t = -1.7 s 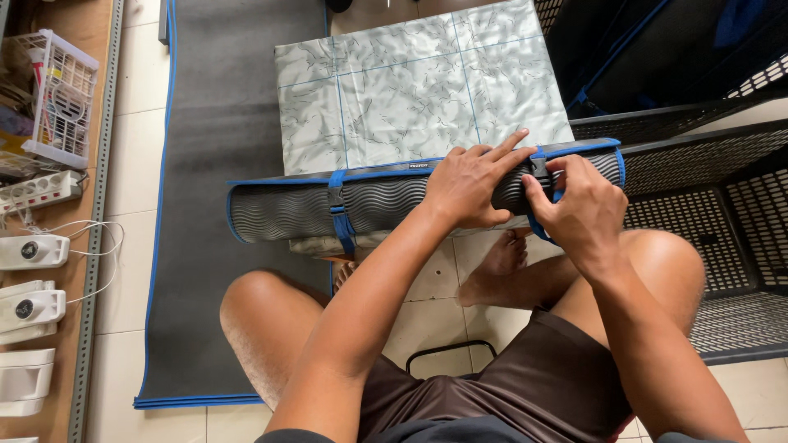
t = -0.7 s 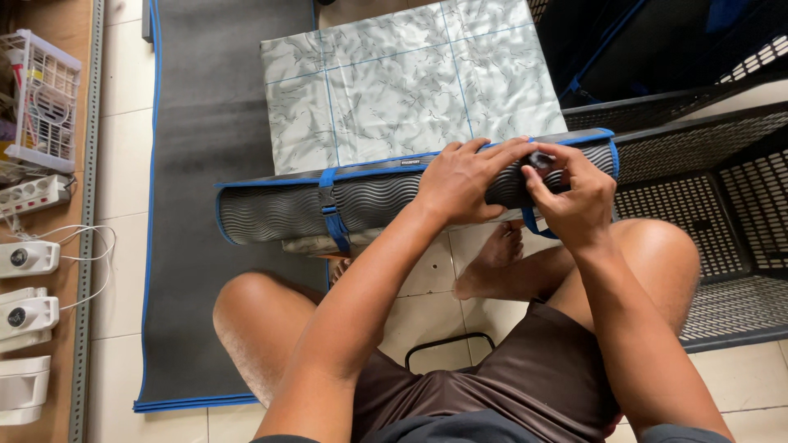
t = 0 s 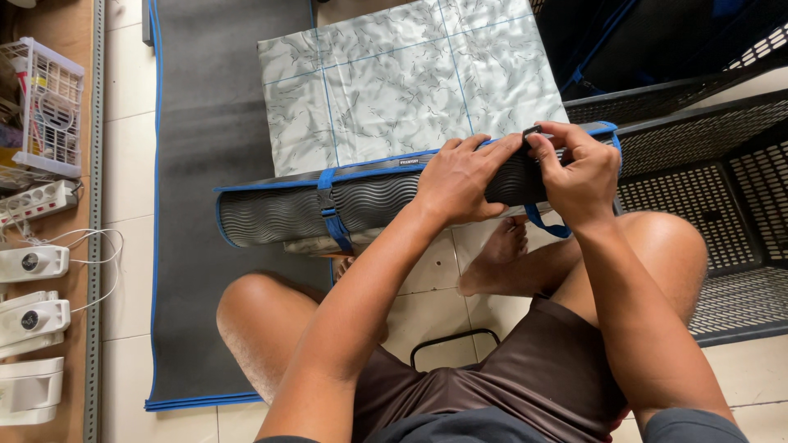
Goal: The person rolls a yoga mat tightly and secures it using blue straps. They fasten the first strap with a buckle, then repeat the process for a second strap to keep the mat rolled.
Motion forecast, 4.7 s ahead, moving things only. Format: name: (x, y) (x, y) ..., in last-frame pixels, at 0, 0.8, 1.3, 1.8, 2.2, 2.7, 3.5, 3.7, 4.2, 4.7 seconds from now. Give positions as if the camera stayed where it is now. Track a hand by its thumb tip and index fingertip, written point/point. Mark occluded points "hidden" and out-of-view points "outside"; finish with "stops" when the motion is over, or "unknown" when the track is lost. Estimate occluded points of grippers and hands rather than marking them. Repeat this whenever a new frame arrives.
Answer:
blue strap with black buckle: (537, 212) (536, 212) (559, 176) (566, 151) (557, 183) (551, 184) (548, 179) stops
right hand: (535, 133)/(536, 123) (522, 137)/(526, 120) (602, 135)/(591, 115) (590, 106)/(605, 78) (557, 139)/(550, 152) (542, 148)/(550, 172) (536, 137)/(548, 162) (538, 141)/(550, 166) (536, 139)/(538, 159) (541, 143)/(536, 151)

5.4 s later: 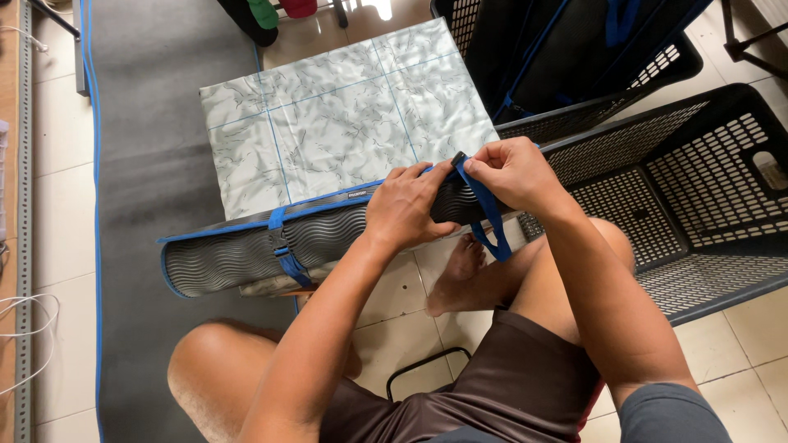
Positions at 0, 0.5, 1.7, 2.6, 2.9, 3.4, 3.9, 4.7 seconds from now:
blue strap with black buckle: (485, 198) (489, 201) (489, 204) (484, 208) (482, 210) (481, 215) (480, 212) (490, 211)
left hand: (451, 227)/(451, 163) (454, 229)/(462, 161) (454, 230)/(466, 170) (454, 229)/(470, 170) stops
right hand: (470, 169)/(468, 176) (476, 169)/(473, 176) (476, 182)/(463, 168) (490, 193)/(483, 184) (487, 200)/(486, 189) (488, 198)/(484, 190) (487, 200)/(495, 201) (500, 192)/(503, 187)

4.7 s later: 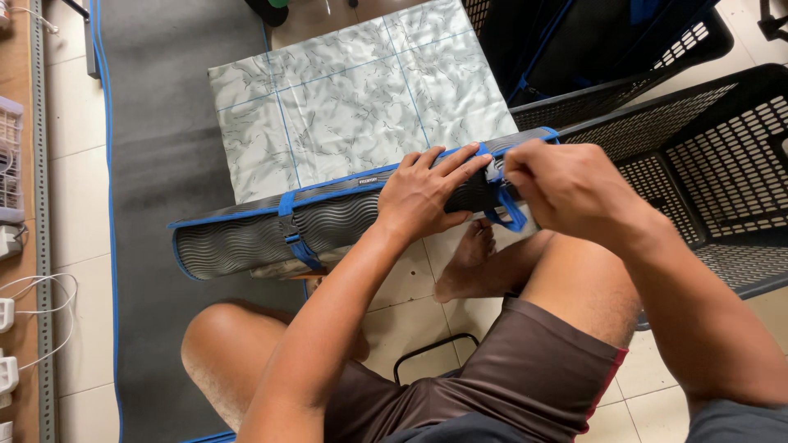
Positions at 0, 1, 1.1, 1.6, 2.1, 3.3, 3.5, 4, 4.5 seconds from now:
blue strap with black buckle: (502, 193) (489, 156) (490, 157) (490, 158) (490, 164) (486, 166) (487, 162) stops
left hand: (464, 214)/(484, 155) (464, 213)/(480, 155) (464, 211)/(481, 152) (464, 209)/(480, 149) (465, 210)/(479, 148) (467, 210)/(474, 155) (485, 188)/(479, 150) (483, 176)/(477, 147) (485, 174)/(478, 148)
right hand: (513, 173)/(516, 168) (499, 102)/(507, 111) (499, 116)/(510, 118) (517, 143)/(513, 139) (502, 176)/(501, 168) (500, 181)/(496, 176) (495, 177)/(492, 169) (496, 168)/(494, 164) (501, 163)/(495, 160)

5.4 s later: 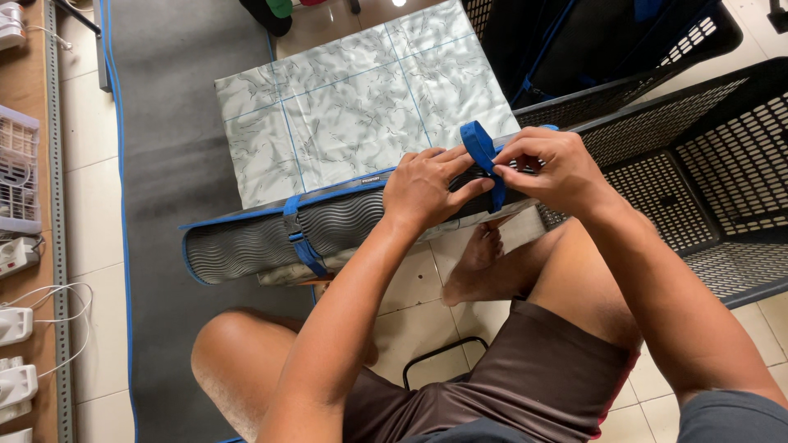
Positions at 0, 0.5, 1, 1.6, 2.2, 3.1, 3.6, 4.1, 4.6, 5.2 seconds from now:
right hand: (497, 167)/(495, 165) (509, 169)/(496, 132) (507, 167)/(506, 162) (509, 170)/(509, 165) (500, 179)/(511, 175) (501, 173)/(504, 174) (494, 182)/(515, 178) (499, 165)/(502, 163) (492, 157)/(495, 158) (489, 150)/(495, 153)

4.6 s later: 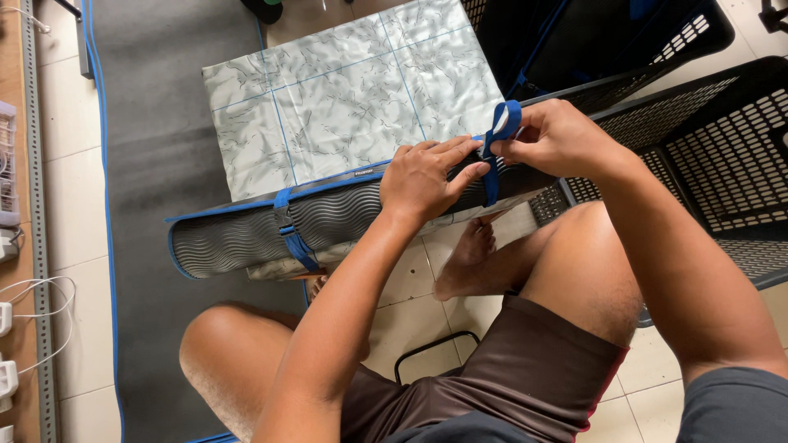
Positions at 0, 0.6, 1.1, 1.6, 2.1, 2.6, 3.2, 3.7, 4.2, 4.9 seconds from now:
right hand: (488, 151)/(491, 152) (486, 143)/(491, 146) (501, 139)/(495, 131) (492, 141)/(490, 139) (493, 140)/(492, 142) (490, 141)/(494, 143) (495, 145)/(495, 144) (492, 164)/(489, 148) (490, 157)/(497, 123) (490, 155)/(487, 148)

